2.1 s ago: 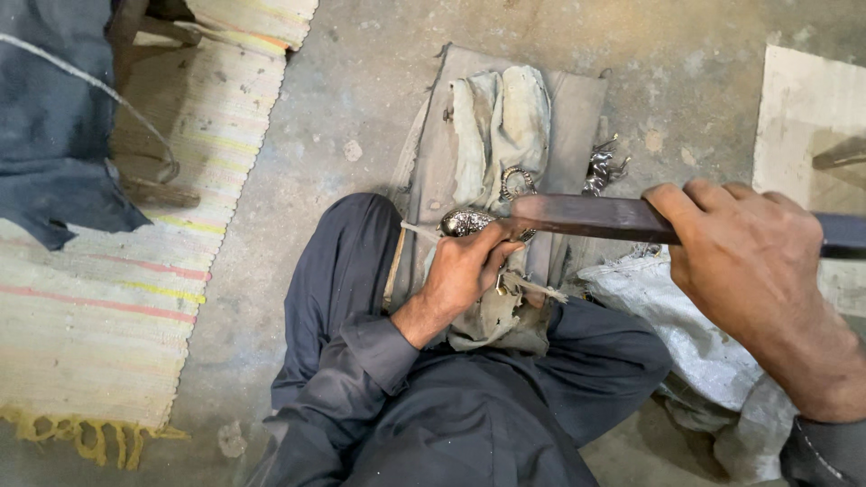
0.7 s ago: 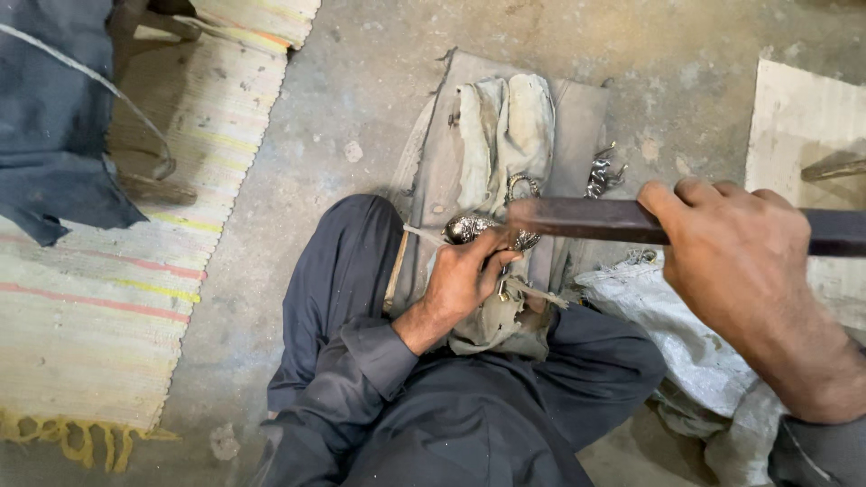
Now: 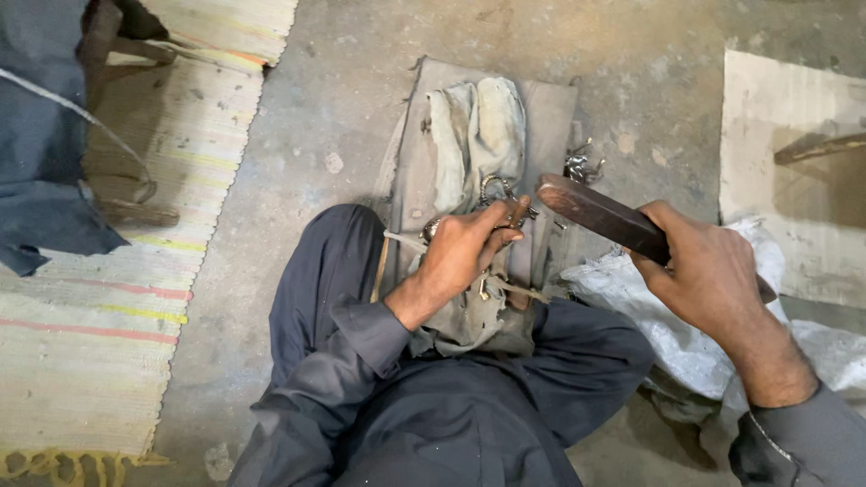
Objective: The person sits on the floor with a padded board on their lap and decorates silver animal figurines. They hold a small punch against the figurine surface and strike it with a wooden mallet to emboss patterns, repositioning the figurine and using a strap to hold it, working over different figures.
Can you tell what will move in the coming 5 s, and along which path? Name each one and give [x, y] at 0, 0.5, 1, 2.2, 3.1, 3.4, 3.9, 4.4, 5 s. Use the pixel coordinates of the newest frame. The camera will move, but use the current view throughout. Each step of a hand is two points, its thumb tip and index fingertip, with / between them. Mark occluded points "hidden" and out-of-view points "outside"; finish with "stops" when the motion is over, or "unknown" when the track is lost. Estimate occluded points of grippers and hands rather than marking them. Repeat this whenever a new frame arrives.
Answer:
dark wooden mallet bar: [649, 238] [666, 224] [664, 213] [665, 229] [658, 239] [645, 230] [667, 229] [674, 239] [666, 218]
small metal punch: [518, 214] [522, 216] [525, 216] [521, 225] [492, 221] [506, 227] [509, 234] [514, 235] [518, 229]
left hand: [520, 233]/[512, 209] [517, 236]/[506, 219] [511, 237]/[509, 217] [491, 252]/[512, 217] [497, 244]/[496, 215] [490, 246]/[502, 224] [497, 249]/[503, 227] [502, 253]/[507, 228] [509, 254]/[505, 228]
right hand: [635, 252]/[640, 222] [656, 237]/[661, 209] [660, 234]/[670, 204] [657, 244]/[666, 214] [645, 250]/[647, 222] [635, 240]/[645, 210] [659, 242]/[657, 205] [663, 246]/[652, 219] [658, 247]/[676, 215]

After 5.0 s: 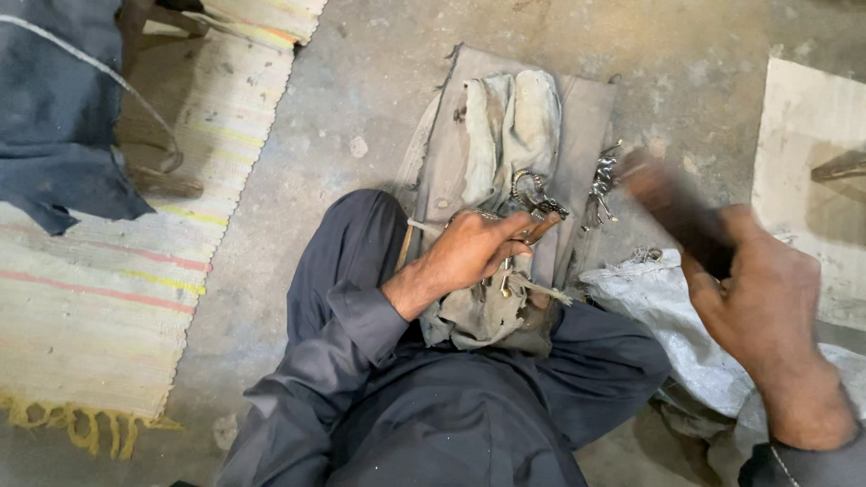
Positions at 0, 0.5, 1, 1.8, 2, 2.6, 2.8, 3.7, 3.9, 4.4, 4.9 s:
dark wooden mallet bar: [697, 227] [541, 267] [535, 252] [637, 264] [697, 265] [705, 264] [714, 290] [709, 291] [706, 289] [710, 286] [712, 282]
small metal punch: [540, 227] [431, 175] [483, 159] [554, 231] [556, 239] [557, 243] [553, 248] [549, 248] [546, 251] [551, 256] [545, 251]
silver horned deer figurine: [522, 216] [497, 229] [535, 225] [530, 235] stops
left hand: [529, 252]/[527, 225] [451, 193]/[440, 172] [505, 178]/[496, 158] [542, 252]/[550, 223] [536, 253]/[553, 228] [529, 252]/[549, 235] [522, 254]/[547, 239] [525, 259]/[544, 240] [510, 255]/[545, 240] stops
right hand: [685, 257]/[708, 225] [524, 292]/[546, 265] [514, 287]/[522, 275] [617, 295]/[636, 271] [675, 264]/[710, 244] [702, 276]/[722, 255] [711, 304]/[705, 263] [709, 304]/[703, 272] [718, 306]/[706, 273] [705, 289]/[704, 263] [708, 290]/[707, 264]

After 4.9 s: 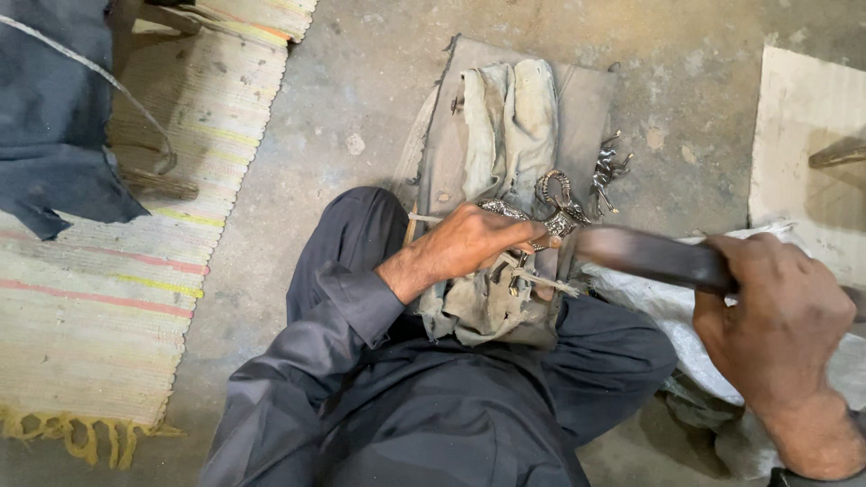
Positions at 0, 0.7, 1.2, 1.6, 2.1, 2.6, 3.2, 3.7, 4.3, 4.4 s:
dark wooden mallet bar: [717, 269] [708, 262] [707, 263] [706, 257] [698, 255] [690, 253] [688, 248] [692, 239] [689, 233] [695, 231]
small metal punch: [547, 243] [538, 245] [532, 246] [528, 245] [518, 245] [514, 241] [513, 242] [518, 221] [512, 232] [513, 230]
left hand: [512, 248]/[545, 230] [502, 247]/[536, 229] [504, 247]/[531, 230] [502, 247]/[530, 228] [498, 245]/[524, 226] [504, 239]/[519, 220] [507, 238]/[522, 221] [503, 232]/[515, 212] stops
right hand: [713, 277]/[711, 251] [708, 266]/[708, 240] [712, 273]/[707, 245] [697, 261]/[695, 239] [709, 267]/[687, 242] [697, 265]/[682, 235] [712, 254]/[686, 236] [688, 236]/[692, 215] [702, 243]/[683, 220] [685, 237]/[676, 211]

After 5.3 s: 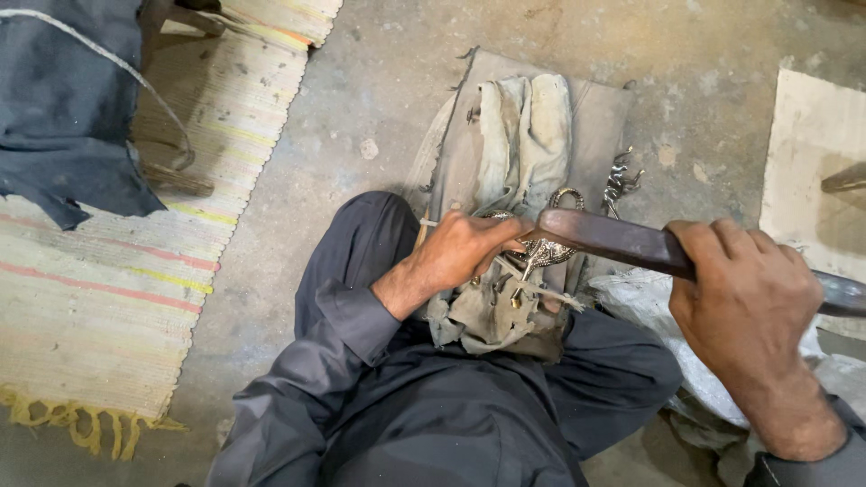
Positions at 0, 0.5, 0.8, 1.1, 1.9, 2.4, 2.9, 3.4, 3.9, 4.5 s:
dark wooden mallet bar: [701, 257] [709, 222] [698, 237] [687, 237] [686, 231] [677, 227] [673, 224] [674, 222] [677, 233] [521, 283]
small metal punch: [518, 241] [525, 229] [518, 236] [511, 232] [509, 228] [500, 229] [497, 228] [499, 227] [502, 226] [458, 234]
left hand: [508, 247]/[528, 223] [493, 247]/[522, 220] [497, 250]/[519, 227] [498, 247]/[515, 227] [506, 242]/[509, 214] [499, 241]/[506, 212] [487, 243]/[502, 215] [487, 246]/[500, 220] [488, 247]/[495, 220] [461, 260]/[463, 234]
right hand: [690, 265]/[682, 236] [681, 245]/[704, 217] [690, 244]/[686, 212] [680, 246]/[664, 211] [674, 243]/[670, 217] [673, 237]/[652, 206] [671, 225]/[648, 201] [670, 233]/[650, 206] [657, 252]/[646, 216] [509, 300]/[529, 280]

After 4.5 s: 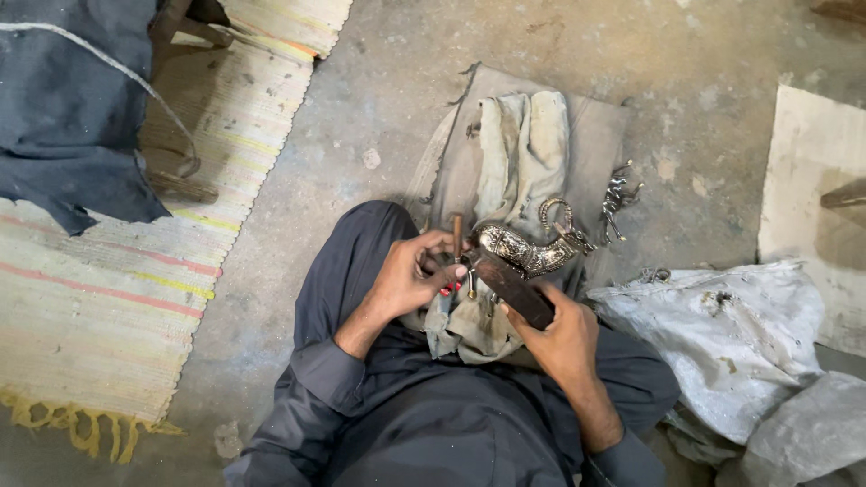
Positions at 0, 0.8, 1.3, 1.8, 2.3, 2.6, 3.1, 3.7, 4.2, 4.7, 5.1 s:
dark wooden mallet bar: [520, 294] [552, 277] [591, 314] [651, 310] [690, 165] [702, 177] [702, 178] [700, 187] [699, 195] stops
small metal punch: [457, 243] [466, 232] [449, 199] [521, 182] [536, 190] [538, 192] [537, 195] [530, 203] [528, 206] stops
left hand: [460, 269]/[463, 244] [474, 259]/[474, 237] [463, 229]/[462, 203] [519, 213]/[527, 187] [521, 213]/[532, 190] [524, 216]/[533, 196] [521, 222]/[529, 198] [522, 225]/[521, 206] [520, 226]/[523, 205] [515, 227]/[523, 205] [510, 230]/[525, 207]
right hand: [507, 310]/[528, 290] [527, 299]/[539, 298] [562, 324]/[565, 317] [628, 325]/[621, 301] [666, 202]/[682, 163] [691, 195]/[676, 150] [684, 188]/[678, 151] [690, 201]/[679, 166] [702, 202]/[687, 172] [704, 206]/[682, 176] [698, 211]/[687, 179]

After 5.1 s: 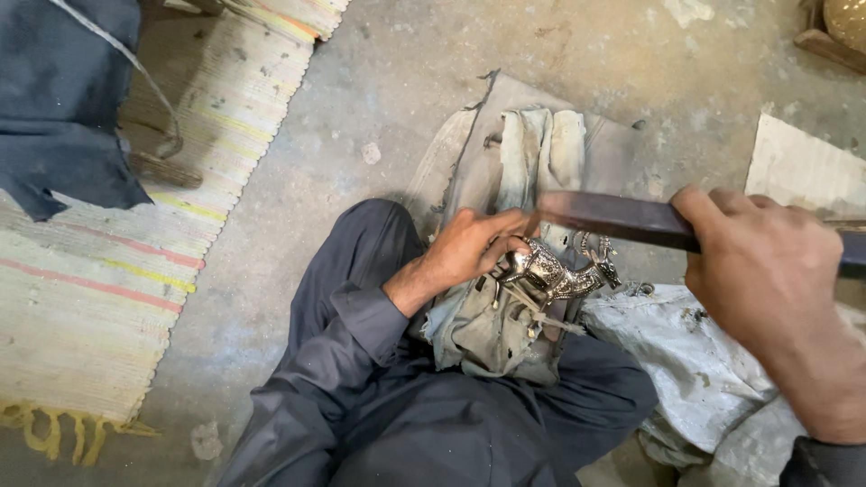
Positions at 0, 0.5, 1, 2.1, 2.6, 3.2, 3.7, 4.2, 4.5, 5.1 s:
dark wooden mallet bar: [701, 230] [696, 235] [706, 215] [689, 245] [688, 236] [704, 259] [713, 272] [710, 275] [692, 281] [678, 301]
small metal punch: [530, 225] [526, 228] [523, 226] [522, 249] [532, 246] [536, 240] [544, 240] [545, 246] [547, 255] [538, 248]
left hand: [512, 240]/[529, 219] [513, 243]/[527, 220] [514, 254]/[521, 235] [514, 258]/[522, 244] [521, 263]/[530, 244] [523, 265]/[534, 245] [527, 268]/[538, 248] [529, 271]/[540, 246] [527, 276]/[545, 253] [523, 273]/[533, 250]
right hand: [699, 240]/[692, 208] [685, 239]/[681, 207] [698, 230]/[723, 201] [687, 249]/[672, 218] [689, 258]/[688, 221] [705, 275]/[699, 238] [696, 284]/[701, 248] [690, 288]/[705, 258] [679, 302]/[688, 269] [663, 311]/[667, 275]

